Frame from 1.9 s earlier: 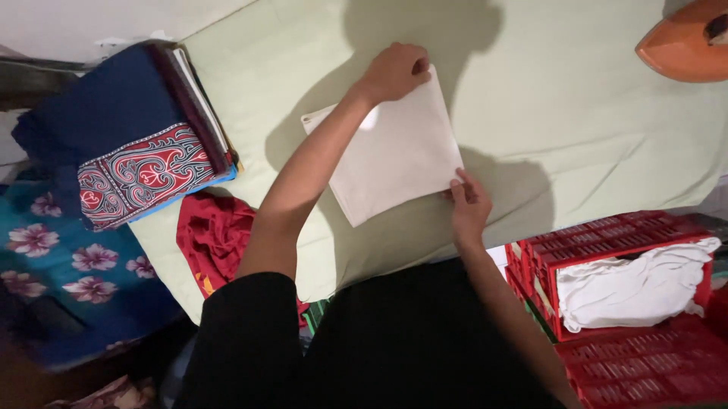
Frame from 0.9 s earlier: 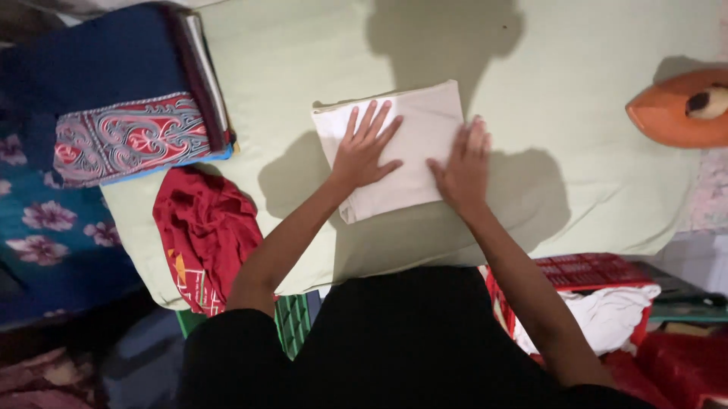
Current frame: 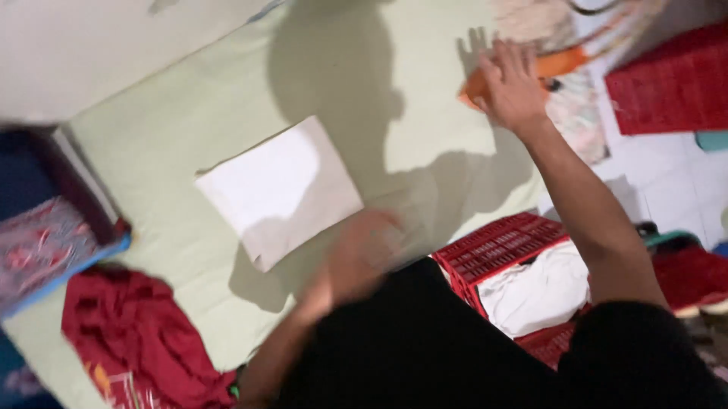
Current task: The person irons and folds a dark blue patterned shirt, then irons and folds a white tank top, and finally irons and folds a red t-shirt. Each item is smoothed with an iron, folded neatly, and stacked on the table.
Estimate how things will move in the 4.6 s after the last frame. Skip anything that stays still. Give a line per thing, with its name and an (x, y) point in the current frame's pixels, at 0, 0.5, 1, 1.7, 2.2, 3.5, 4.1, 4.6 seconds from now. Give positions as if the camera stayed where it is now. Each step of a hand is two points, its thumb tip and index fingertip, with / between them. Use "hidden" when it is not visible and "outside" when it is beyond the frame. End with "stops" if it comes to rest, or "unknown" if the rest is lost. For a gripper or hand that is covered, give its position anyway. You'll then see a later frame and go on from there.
folded white tank top: (282, 190) (282, 190) (282, 190) (282, 190) (282, 190) (274, 178) (284, 126) (274, 134)
orange steam iron: (512, 82) (514, 81) (418, 150) (266, 169) (274, 230) (425, 143) stops
left hand: (390, 253)/(395, 227) outside/(647, 404) (422, 380)/(435, 344) (190, 344)/(171, 328) (143, 338)/(122, 322) (254, 104)/(265, 100) (252, 186)/(233, 177) (251, 177)/(203, 170)
right hand: (477, 101)/(483, 56) (528, 70)/(519, 52) (415, 149)/(421, 131) (232, 175)/(244, 153) (247, 245)/(245, 227) (325, 186)/(327, 181) (338, 109)/(340, 89) (304, 110)/(284, 79)

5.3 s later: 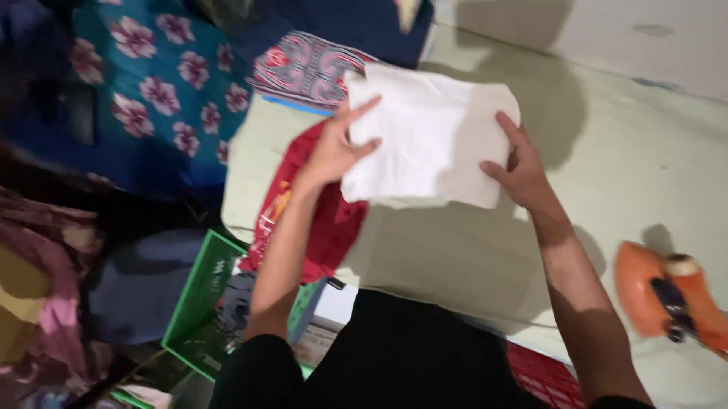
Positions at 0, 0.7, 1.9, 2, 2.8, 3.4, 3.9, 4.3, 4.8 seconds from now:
folded white tank top: (430, 139) (333, 39) (329, 45) stops
orange steam iron: (660, 293) (660, 293) (660, 293) (638, 259) (718, 352) stops
red t-shirt: (318, 222) (318, 222) (308, 222) (318, 225) (580, 345) outside (699, 381) outside (517, 234)
left hand: (379, 142)/(379, 97) (282, 40)/(279, 2) (318, 197)/(314, 184) (330, 221)/(327, 206) outside/(586, 402) (570, 214)/(633, 242) (504, 156)/(524, 134) (372, 250)/(408, 235) (435, 156)/(423, 114)
right hand: (483, 163)/(501, 114) (382, 80)/(399, 31) (634, 225)/(659, 203) (616, 234)/(679, 231) (691, 336)/outside outside unknown

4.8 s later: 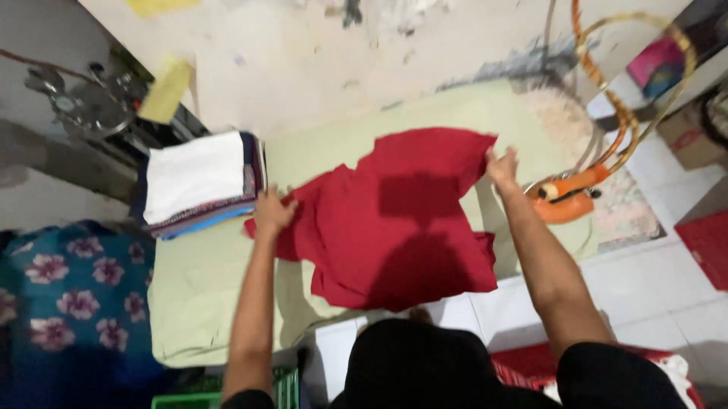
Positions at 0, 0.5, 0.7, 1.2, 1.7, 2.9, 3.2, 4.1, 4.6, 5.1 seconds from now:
red t-shirt: (392, 222) (388, 230) (389, 227) (390, 229) (394, 230) (397, 228) (410, 204) (414, 210) (379, 210) (383, 237)
left hand: (299, 202)/(276, 184) (313, 227)/(293, 228) (294, 225)/(291, 226) (271, 223)/(280, 234) (360, 240)/(354, 230) (315, 202)/(308, 197) (276, 220)/(268, 222) (204, 159)/(220, 179) (93, 138)/(125, 166) (86, 161)/(98, 189)
right hand: (488, 148)/(510, 146) (439, 206)/(446, 210) (462, 186)/(477, 191) (503, 187)/(499, 192) (415, 219)/(420, 215) (446, 187)/(446, 189) (517, 179)/(516, 181) (610, 122)/(602, 127) (582, 128)/(565, 130) (671, 106)/(652, 130)

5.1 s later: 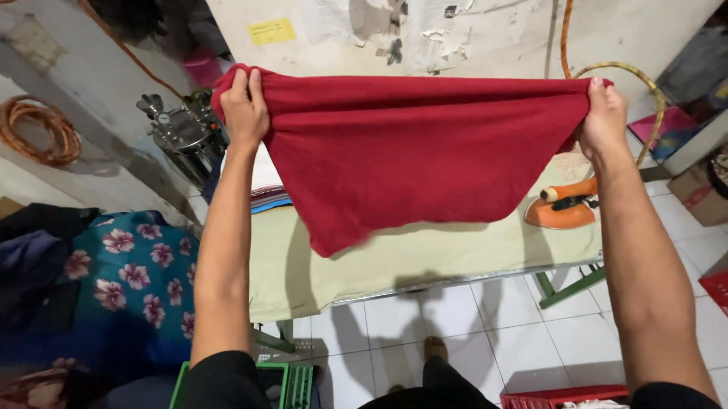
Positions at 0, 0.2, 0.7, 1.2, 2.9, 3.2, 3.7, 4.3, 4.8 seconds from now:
red t-shirt: (409, 153) (413, 161) (405, 144) (400, 144) (506, 185) (442, 210) (392, 234) (398, 223) (411, 215)
left hand: (254, 72)/(251, 93) (260, 77)/(261, 98) (233, 86)/(245, 102) (239, 84)/(248, 103) (507, 289)/(496, 285) (410, 276)/(412, 277) (435, 284)/(428, 298) (503, 288)/(502, 295) (523, 300)/(530, 303)
right hand: (598, 77)/(589, 93) (580, 87)/(567, 84) (584, 71)/(587, 84) (563, 73)/(558, 93) (481, 61)/(473, 67) (390, 117)/(386, 114) (418, 167)/(420, 162) (455, 164)/(462, 164) (461, 156)/(467, 157)

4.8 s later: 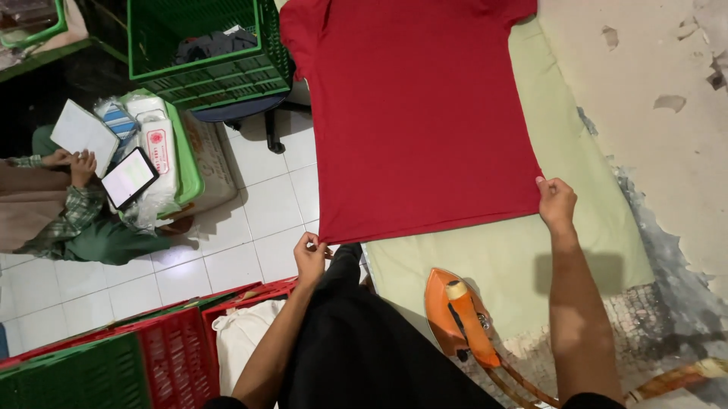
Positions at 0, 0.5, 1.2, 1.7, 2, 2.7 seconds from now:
orange steam iron: (458, 317) (458, 317) (458, 317) (458, 317) (454, 315) (483, 345)
red t-shirt: (419, 114) (437, 133) (430, 100) (432, 102) (432, 102) (455, 129)
left hand: (325, 242)/(318, 246) (377, 284)/(373, 280) (314, 40)/(300, 39) (277, 17)/(273, 21) (388, 28)/(386, 24) (563, 203)/(589, 210)
right hand: (540, 177)/(541, 189) (583, 183)/(587, 202) (363, 149)/(387, 135) (381, 181)/(409, 177) (441, 261)/(461, 262) (398, 252)/(390, 272)

